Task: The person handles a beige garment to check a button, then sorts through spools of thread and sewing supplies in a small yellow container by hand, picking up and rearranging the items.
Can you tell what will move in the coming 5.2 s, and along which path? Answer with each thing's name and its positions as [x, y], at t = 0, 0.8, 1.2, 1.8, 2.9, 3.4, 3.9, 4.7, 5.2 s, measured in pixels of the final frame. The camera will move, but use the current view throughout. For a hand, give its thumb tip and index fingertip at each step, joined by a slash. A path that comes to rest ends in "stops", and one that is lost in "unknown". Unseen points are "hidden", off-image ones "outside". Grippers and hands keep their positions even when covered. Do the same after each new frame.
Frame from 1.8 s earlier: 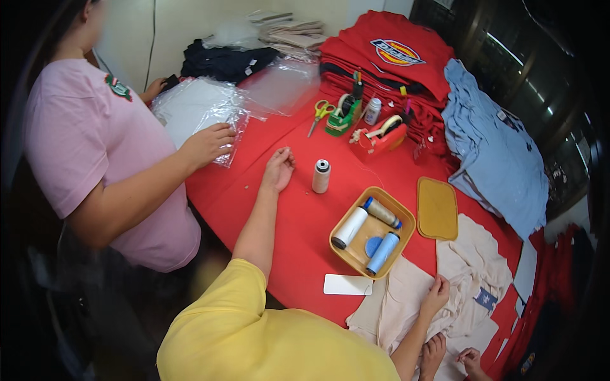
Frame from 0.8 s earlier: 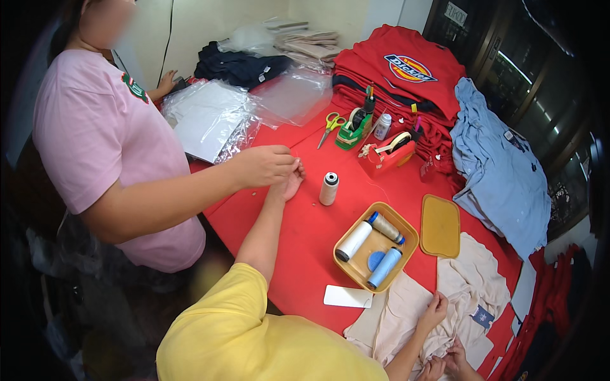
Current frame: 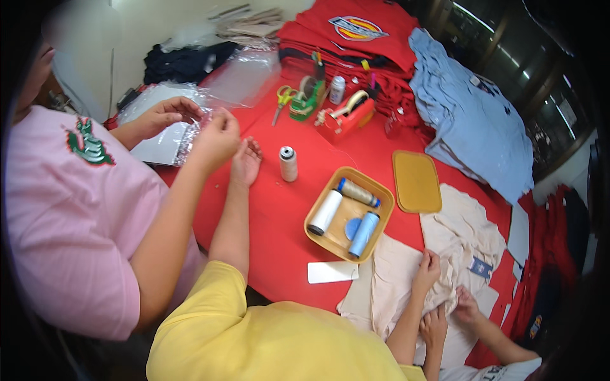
left hand: [244, 141]/[250, 138] [261, 164]/[267, 161] [231, 138]/[240, 133] [233, 137]/[243, 134] [233, 137]/[243, 133] [234, 139]/[243, 135] [242, 140]/[250, 136] [244, 142]/[251, 138] [225, 131]/[235, 127]
right hand: [427, 253]/[425, 251] [423, 253]/[421, 250] [422, 252]/[421, 250] [422, 252]/[421, 250] [422, 250]/[422, 248] [422, 250]/[422, 247] [427, 252]/[425, 250] [428, 251]/[426, 250] [412, 247]/[414, 242]

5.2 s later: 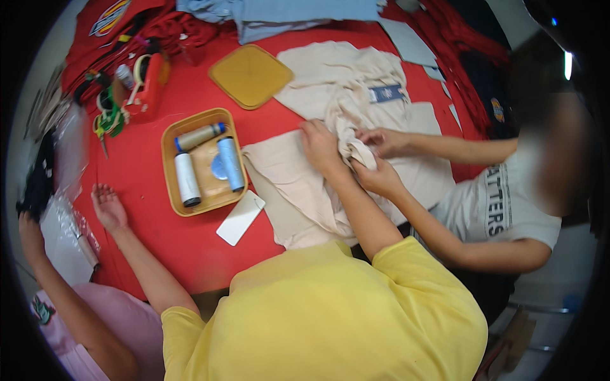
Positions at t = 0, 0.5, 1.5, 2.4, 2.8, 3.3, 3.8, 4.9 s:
beige garment with blue tag: [343, 107] [355, 113] [353, 105] [346, 96] [343, 90] [343, 83] [344, 92] [344, 90]
left hand: [92, 195]/[96, 184] [128, 165]/[131, 156] [350, 161]/[360, 142] [326, 101]/[325, 99] [328, 80]/[329, 82] [320, 75]/[324, 77] [318, 89]/[319, 91] [329, 123]/[330, 109]
right hand: [305, 133]/[302, 127] [371, 162]/[377, 155] [369, 107]/[369, 105] [349, 102]/[346, 102] [349, 85]/[346, 85] [343, 101]/[332, 85] [342, 102]/[339, 104] [348, 89]/[344, 91]

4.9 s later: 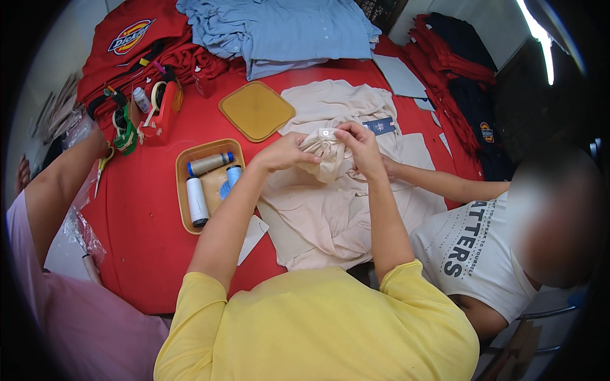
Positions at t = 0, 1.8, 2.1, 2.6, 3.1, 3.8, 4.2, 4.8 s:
beige garment with blue tag: [334, 131] [337, 134] [327, 142] [326, 139] [332, 134] [329, 143] stops
left hand: [320, 163]/[322, 149] [336, 95]/[331, 87] [253, 147]/[256, 127] [235, 135]/[244, 124] [265, 137]/[255, 120] [280, 173]/[277, 164] [303, 205]/[314, 193] [298, 202]/[307, 190]
right hand: [337, 132]/[334, 133] [359, 119]/[351, 109] [350, 148]/[341, 140] [331, 156]/[334, 149] [282, 119]/[288, 117] [334, 133]/[330, 133] [356, 152]/[356, 147] [338, 150]/[330, 145]

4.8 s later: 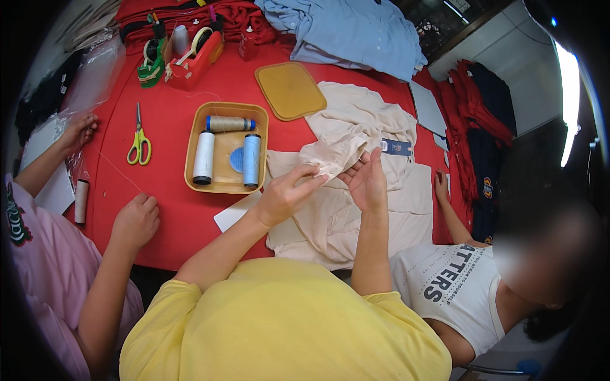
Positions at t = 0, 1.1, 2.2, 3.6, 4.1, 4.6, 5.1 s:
left hand: [310, 188]/[325, 178] [310, 186]/[315, 180] [310, 127]/[302, 123] [314, 143]/[310, 139] [313, 140]/[314, 140] [315, 139]/[311, 143] [315, 155]/[317, 144]
right hand: [363, 151]/[356, 144] [361, 152]/[360, 142] [330, 141]/[326, 123] [330, 136]/[330, 137] [326, 144]/[324, 129] [321, 143]/[321, 138] [337, 149]/[338, 148]

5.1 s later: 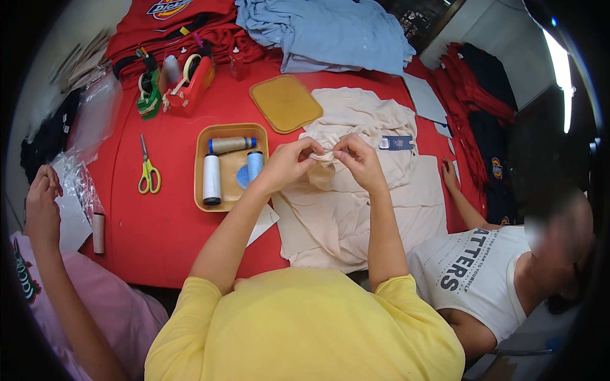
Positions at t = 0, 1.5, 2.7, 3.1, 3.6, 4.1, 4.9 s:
right hand: [337, 154]/[337, 152] [330, 151]/[327, 142] [327, 154]/[325, 152] [323, 165]/[322, 164] [332, 169]/[333, 166] [340, 163]/[332, 164] [339, 160]/[329, 160]

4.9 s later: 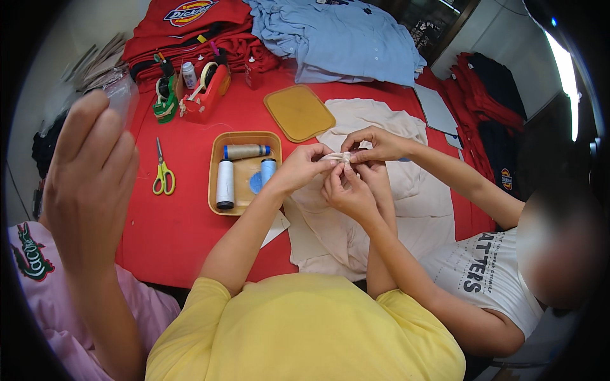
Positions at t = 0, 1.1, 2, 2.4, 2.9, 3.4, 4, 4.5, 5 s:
left hand: [336, 162]/[336, 161] [332, 160]/[332, 159] [329, 152]/[326, 155] [327, 145]/[326, 148] [329, 143]/[329, 147] [328, 142]/[327, 149] [321, 133]/[324, 128] [315, 179]/[313, 172] [249, 201]/[247, 195]
right hand: [352, 168]/[342, 168] [336, 171]/[334, 167] [346, 153]/[345, 152] [344, 154]/[342, 148] [345, 150]/[340, 149] [342, 153]/[336, 149] [344, 144]/[342, 144] [354, 139]/[351, 142] [355, 148]/[360, 143]

